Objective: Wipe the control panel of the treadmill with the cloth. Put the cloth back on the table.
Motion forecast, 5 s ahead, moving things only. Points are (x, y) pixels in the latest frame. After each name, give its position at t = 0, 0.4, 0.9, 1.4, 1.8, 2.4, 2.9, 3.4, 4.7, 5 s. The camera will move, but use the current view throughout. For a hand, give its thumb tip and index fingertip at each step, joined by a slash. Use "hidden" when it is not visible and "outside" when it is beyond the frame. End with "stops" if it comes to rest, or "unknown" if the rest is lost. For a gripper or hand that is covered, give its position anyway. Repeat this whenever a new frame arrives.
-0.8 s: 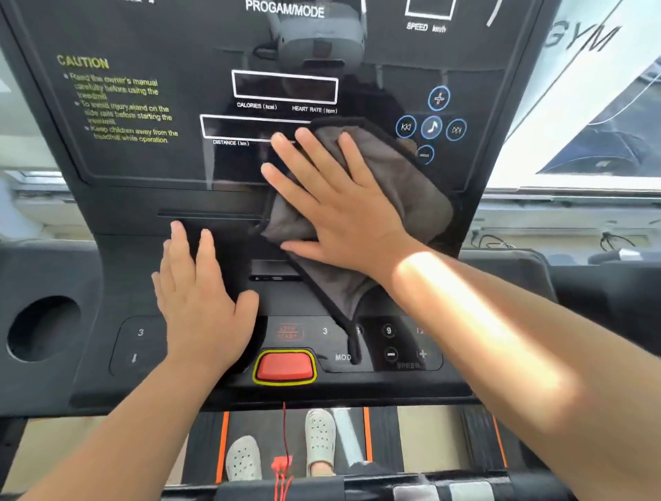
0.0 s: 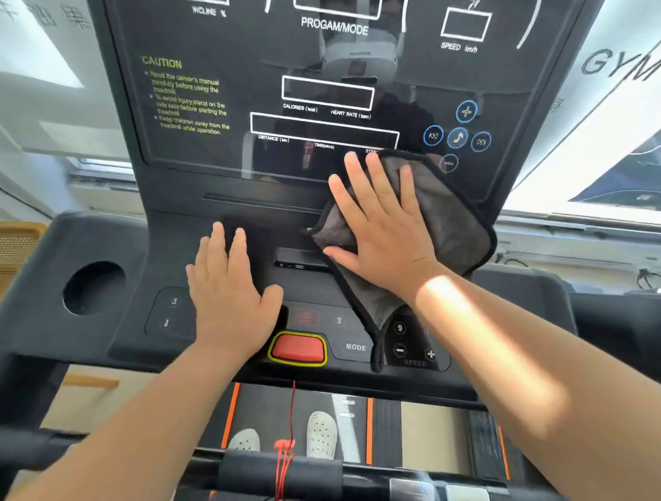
gray cloth with black trim: (405, 236) (423, 289) (388, 334) (395, 343) (405, 323) (367, 295) (360, 278) (282, 271) outside hidden
left hand: (268, 290)/(240, 235) (294, 291)/(276, 234) (270, 297)/(261, 242) (250, 300)/(248, 254) (265, 295)/(264, 251) (259, 283)/(254, 240) (274, 275)/(267, 233) (219, 247)/(221, 259) unknown
right hand: (332, 240)/(341, 170) (370, 294)/(392, 227) (331, 358)/(344, 302) (364, 340)/(374, 291) (375, 314)/(402, 262) (334, 299)/(351, 237) (310, 277)/(329, 206) (264, 230)/(247, 185) outside unknown

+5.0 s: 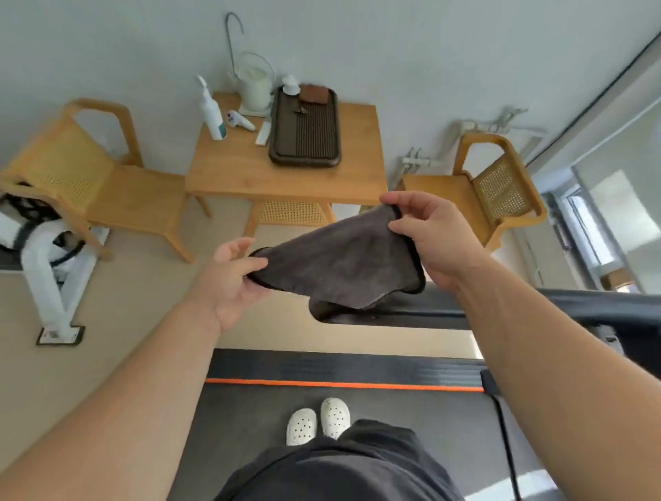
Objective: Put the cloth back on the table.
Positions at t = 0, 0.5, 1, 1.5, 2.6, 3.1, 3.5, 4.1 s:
gray cloth with black trim: (346, 260) (212, 266) (26, 284) outside outside (14, 166) (98, 137) (201, 149)
left hand: (267, 265)/(258, 245) (193, 310)/(173, 290) outside outside outside (6, 160)/outside (92, 130)/(81, 123) (193, 137)/(196, 140)
right hand: (391, 225)/(378, 206) (250, 217)/(234, 214) (87, 265)/(83, 248) outside outside (23, 160)/(27, 158) (105, 142)/(112, 133) (206, 144)/(214, 142)

